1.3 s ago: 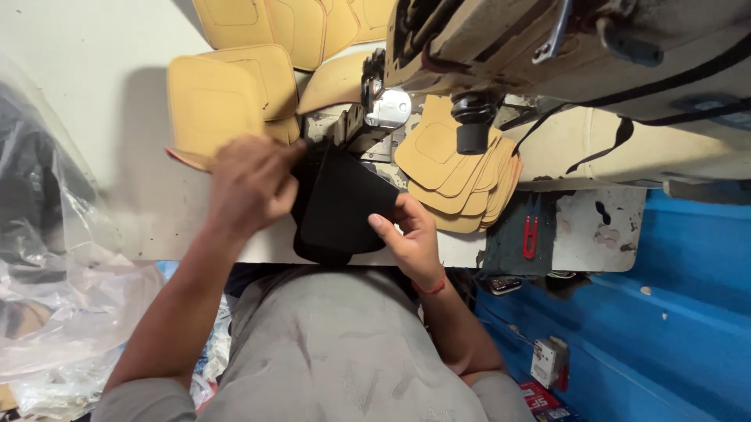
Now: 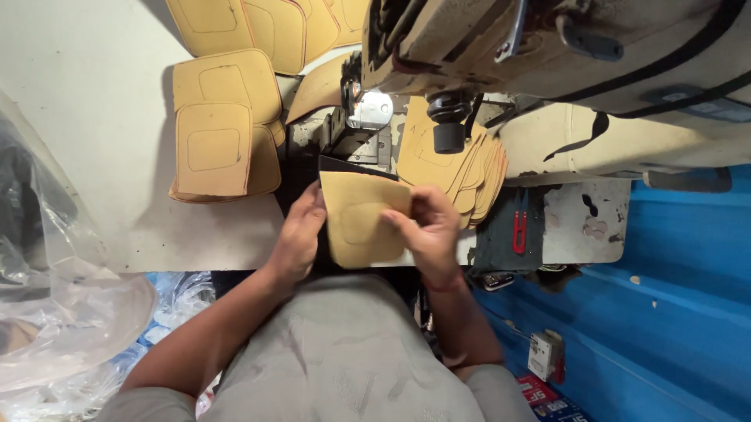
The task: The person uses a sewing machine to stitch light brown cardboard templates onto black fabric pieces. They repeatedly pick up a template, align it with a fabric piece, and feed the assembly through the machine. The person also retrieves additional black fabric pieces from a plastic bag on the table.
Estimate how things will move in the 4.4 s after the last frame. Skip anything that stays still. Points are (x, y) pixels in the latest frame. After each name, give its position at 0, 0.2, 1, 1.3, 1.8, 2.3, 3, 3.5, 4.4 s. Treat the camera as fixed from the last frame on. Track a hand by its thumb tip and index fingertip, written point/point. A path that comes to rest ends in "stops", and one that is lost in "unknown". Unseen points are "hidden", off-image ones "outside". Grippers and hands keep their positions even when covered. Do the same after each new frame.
light brown cardboard template: (365, 218) (352, 209) (321, 196) (321, 182) (320, 155) (315, 143) (319, 143) (317, 138) (302, 72)
black fabric piece: (360, 209) (352, 207) (324, 198) hidden hidden hidden hidden hidden hidden
left hand: (325, 196)/(345, 180) (338, 202)/(346, 186) (310, 191)/(313, 170) (307, 176)/(309, 156) (303, 141)/(306, 118) (296, 127)/(301, 103) (309, 176)/(314, 155) (312, 179)/(317, 163) (312, 101)/(313, 96)
right hand: (389, 215)/(401, 198) (375, 207)/(392, 189) (372, 203)/(377, 177) (366, 190)/(356, 189) (403, 175)/(397, 164) (598, 183)/(640, 176) (360, 200)/(348, 202) (356, 199)/(343, 210) (343, 187)/(329, 195)

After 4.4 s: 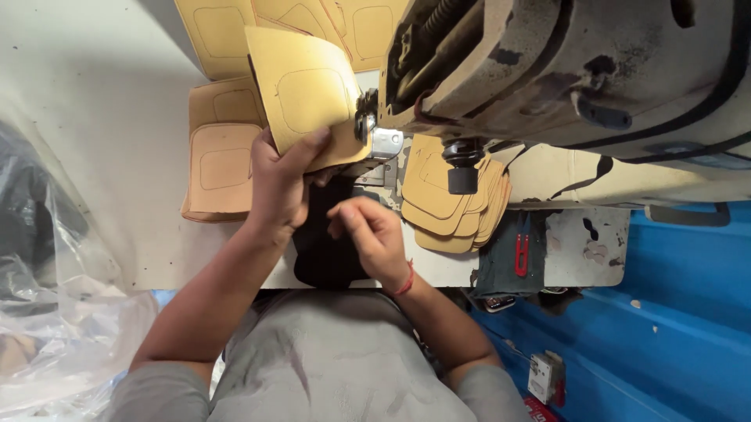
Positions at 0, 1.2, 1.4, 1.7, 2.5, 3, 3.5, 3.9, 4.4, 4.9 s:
light brown cardboard template: (309, 98) (301, 149) (304, 156) (301, 141) (308, 149) (323, 177) (323, 163) (322, 131) (319, 75) (319, 60)
left hand: (320, 130)/(320, 124) (309, 168)/(322, 171) (318, 174)/(327, 176) (319, 156)/(331, 161) (377, 277)/(381, 264) (303, 176)/(286, 160) (318, 195)/(297, 166) (328, 165)/(305, 136) (325, 110)/(306, 77) (323, 93)/(303, 58)
right hand: (348, 210)/(334, 217) (346, 232)/(338, 235) (345, 233)/(337, 236) (344, 233)/(336, 236) (356, 233)/(351, 228) (348, 234)/(338, 228) (358, 233)/(347, 241) (368, 199)/(351, 209) (514, 224)/(499, 204) (612, 210)/(658, 203)

